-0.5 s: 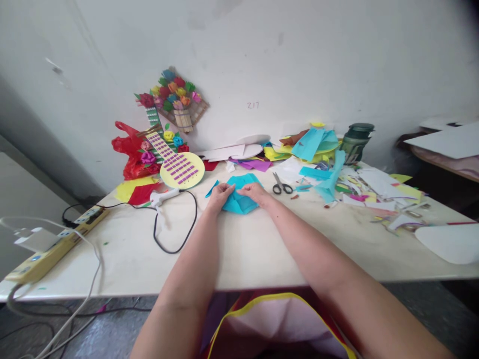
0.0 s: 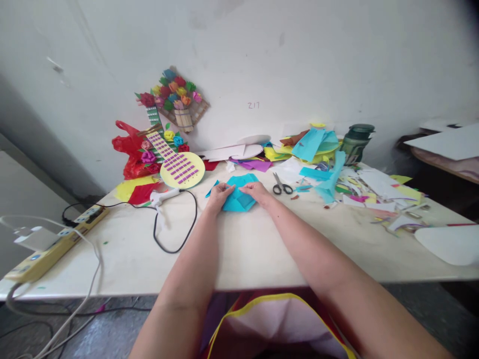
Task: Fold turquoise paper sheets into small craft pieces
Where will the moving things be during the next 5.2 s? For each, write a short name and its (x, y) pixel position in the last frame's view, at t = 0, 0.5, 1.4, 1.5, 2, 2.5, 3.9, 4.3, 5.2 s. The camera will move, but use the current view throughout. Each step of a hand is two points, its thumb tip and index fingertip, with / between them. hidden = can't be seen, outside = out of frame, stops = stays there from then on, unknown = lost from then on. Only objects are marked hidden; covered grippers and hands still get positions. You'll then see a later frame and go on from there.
right hand: (239, 189)/(242, 192) (242, 180)/(244, 186) (240, 189)/(248, 190) (240, 191)/(249, 191) (241, 189)/(247, 189) (242, 189)/(246, 188) (244, 185)/(243, 188) (244, 180)/(242, 185) (242, 185)/(248, 190)

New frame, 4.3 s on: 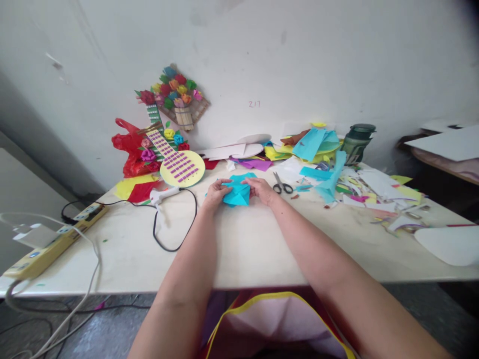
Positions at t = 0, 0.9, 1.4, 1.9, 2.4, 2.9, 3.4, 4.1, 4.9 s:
left hand: (234, 189)/(232, 183) (231, 190)/(235, 184) (232, 188)/(234, 188) (233, 184)/(227, 192) (235, 186)/(226, 194) (235, 185)/(228, 193) (234, 183)/(226, 193) (236, 187)/(228, 194) (237, 190)/(232, 193)
right hand: (244, 180)/(242, 184) (242, 184)/(247, 190) (241, 185)/(249, 190) (241, 185)/(247, 190) (241, 184)/(248, 190) (238, 187)/(246, 192) stops

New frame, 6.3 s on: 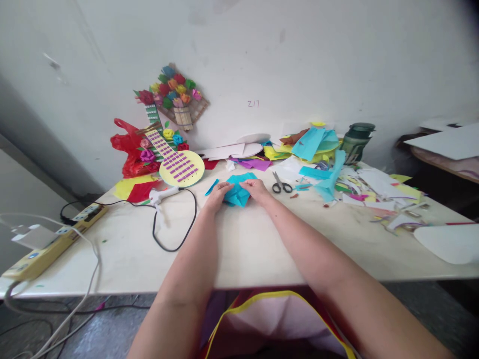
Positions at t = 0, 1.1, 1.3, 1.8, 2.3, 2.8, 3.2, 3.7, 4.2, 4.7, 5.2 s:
left hand: (234, 186)/(229, 192) (236, 190)/(230, 192) (237, 191)/(231, 192) (236, 190)/(231, 190) (237, 189)/(233, 179) (234, 187)/(232, 175) (234, 192)/(238, 186) (236, 195)/(237, 187) stops

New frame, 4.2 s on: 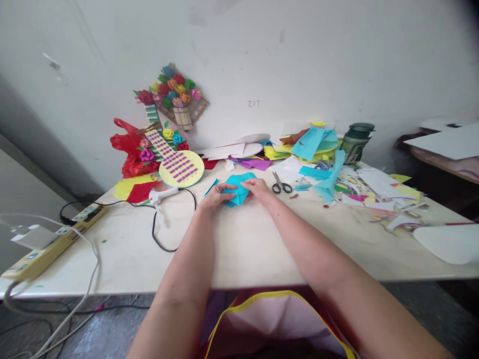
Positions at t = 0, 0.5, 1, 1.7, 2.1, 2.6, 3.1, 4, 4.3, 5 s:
left hand: (236, 196)/(236, 188) (237, 196)/(236, 189) (235, 196)/(235, 190) (236, 195)/(235, 190) (234, 193)/(233, 188) (230, 188)/(228, 184) (231, 191)/(230, 185) unknown
right hand: (239, 182)/(243, 187) (240, 185)/(241, 184) (238, 190)/(238, 185) (238, 193)/(238, 188) (241, 186)/(239, 185) (240, 192)/(238, 171) (234, 197)/(228, 190) (232, 192)/(238, 196) (232, 192)/(238, 196) (235, 189)/(236, 191)

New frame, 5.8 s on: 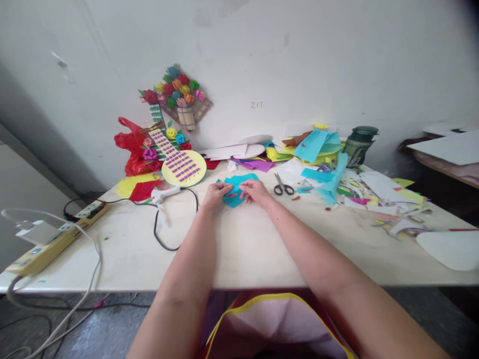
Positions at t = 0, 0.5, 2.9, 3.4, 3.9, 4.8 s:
left hand: (235, 186)/(231, 189) (234, 186)/(231, 189) (235, 193)/(229, 187) (235, 189)/(228, 189) (236, 191)/(228, 180) (235, 189)/(233, 191)

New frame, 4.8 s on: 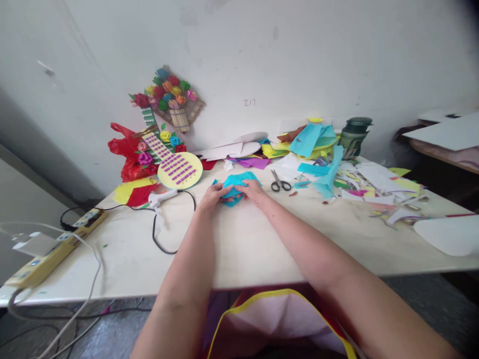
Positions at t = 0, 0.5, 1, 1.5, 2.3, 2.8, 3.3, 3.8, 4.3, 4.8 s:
right hand: (232, 186)/(238, 188) (233, 185)/(237, 189) (230, 188)/(231, 192) (227, 190)/(229, 195) (227, 191)/(231, 197) (228, 193)/(232, 198) (232, 185)/(236, 192) (235, 182)/(241, 189) stops

